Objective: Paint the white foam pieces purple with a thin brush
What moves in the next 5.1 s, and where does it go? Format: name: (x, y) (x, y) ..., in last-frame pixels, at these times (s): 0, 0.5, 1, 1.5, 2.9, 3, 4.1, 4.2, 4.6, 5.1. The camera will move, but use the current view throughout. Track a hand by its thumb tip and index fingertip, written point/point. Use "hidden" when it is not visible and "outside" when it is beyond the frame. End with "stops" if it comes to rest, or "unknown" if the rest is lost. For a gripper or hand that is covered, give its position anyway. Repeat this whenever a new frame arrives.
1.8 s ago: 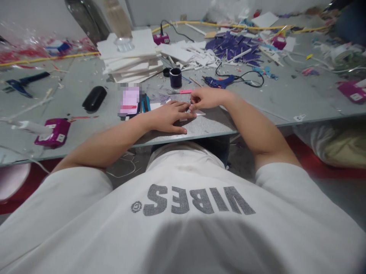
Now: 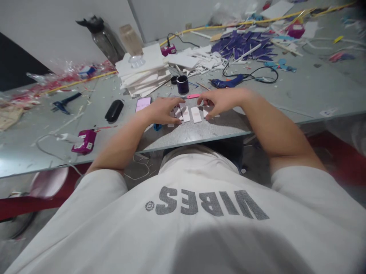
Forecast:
segmented white foam fish: (192, 114) (193, 113) (195, 108) (194, 102) (190, 98) (190, 94) (198, 104) (199, 104) (199, 105) (196, 106)
left hand: (180, 123)/(185, 102) (169, 129)/(178, 104) unknown
right hand: (205, 121)/(197, 106) (211, 116)/(206, 102) (218, 103)/(214, 93) (212, 96)/(214, 80) (209, 92)/(207, 83) (211, 90)/(210, 81) (226, 102)/(225, 91) (226, 101)/(226, 90) (226, 101)/(227, 89) (207, 115)/(202, 97)

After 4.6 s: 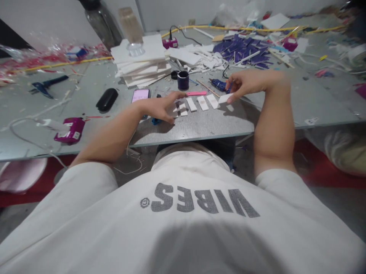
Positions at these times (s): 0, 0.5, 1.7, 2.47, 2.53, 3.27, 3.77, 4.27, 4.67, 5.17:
left hand: (175, 121)/(187, 96) (186, 111)/(182, 107) (181, 120)/(185, 98) (179, 123)/(186, 102) (179, 123)/(186, 102) (179, 123)/(186, 100) (184, 118)/(191, 95) (185, 114)/(190, 111) (186, 108)/(187, 109) (186, 110)/(177, 112)
right hand: (224, 102)/(226, 91) (205, 114)/(201, 96) (210, 94)/(217, 98) (202, 116)/(196, 100) (202, 115)/(198, 102) (200, 97)/(198, 92) (204, 107)/(203, 95) stops

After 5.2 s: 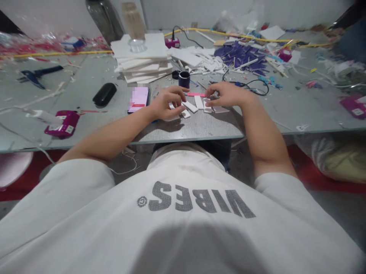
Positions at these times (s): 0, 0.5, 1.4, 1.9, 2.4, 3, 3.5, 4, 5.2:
segmented white foam fish: (192, 107) (192, 107) (192, 107) (191, 107) (192, 107) (191, 110) (179, 109) (175, 110) (186, 106)
blue and black utility knife: (155, 118) (155, 118) (155, 118) (155, 118) (155, 118) (155, 118) (155, 104) (148, 104) (162, 99)
left hand: (186, 110)/(176, 111) (185, 111)/(173, 111) (182, 110)/(184, 92) (167, 112)/(175, 95) (174, 120)/(173, 106) (168, 121)/(166, 103) (155, 120)/(147, 116) (145, 115)/(141, 116) (164, 118)/(158, 112)
right hand: (204, 106)/(204, 99) (205, 113)/(204, 99) (203, 110)/(199, 87) (209, 120)/(201, 96) (212, 118)/(206, 96) (218, 115)/(213, 97) (175, 119)/(172, 111) (173, 119)/(174, 112) (206, 110)/(205, 101)

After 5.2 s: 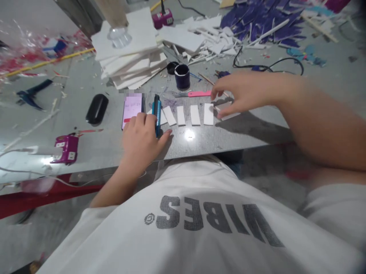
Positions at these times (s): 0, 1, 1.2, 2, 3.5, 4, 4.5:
segmented white foam fish: (188, 115) (186, 118) (182, 122) (189, 126) (182, 121) (180, 119) (178, 116)
left hand: (164, 130)/(156, 124) (194, 124)/(203, 116) (189, 132)/(197, 117) (168, 129)/(173, 115) (191, 131)/(189, 118) (195, 128)/(198, 126) (191, 130)/(201, 124)
right hand: (213, 115)/(211, 101) (215, 122)/(210, 120) (210, 127)/(204, 127) (221, 136)/(212, 131) (205, 122)/(202, 119) unknown

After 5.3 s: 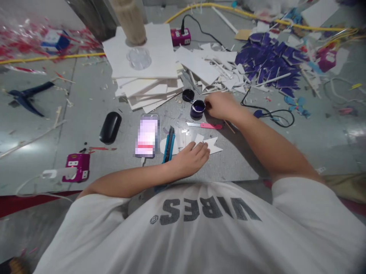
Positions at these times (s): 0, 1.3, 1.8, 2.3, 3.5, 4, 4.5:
thin blue paintbrush: (205, 105) (237, 110) (234, 98) (232, 105) (223, 108) (223, 106) (245, 104)
left hand: (201, 156)/(208, 150) (204, 169)/(210, 152) (204, 169)/(209, 149) (203, 167)/(210, 152) (203, 170)/(209, 149) stops
right hand: (206, 108)/(204, 108) (255, 99)/(259, 107) (252, 102)/(254, 101) (243, 108)/(237, 106) (221, 107)/(214, 107) (229, 102)/(219, 105) (253, 94)/(257, 99)

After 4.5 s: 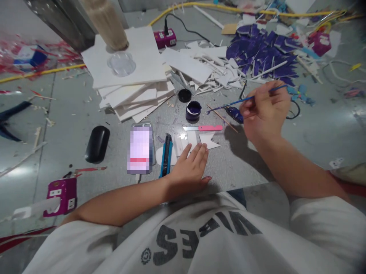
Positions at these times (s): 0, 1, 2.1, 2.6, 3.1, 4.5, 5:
thin blue paintbrush: (247, 99) (237, 134) hidden hidden (232, 132) hidden hidden
right hand: (255, 87)/(259, 92) (227, 138)/(218, 137) unknown

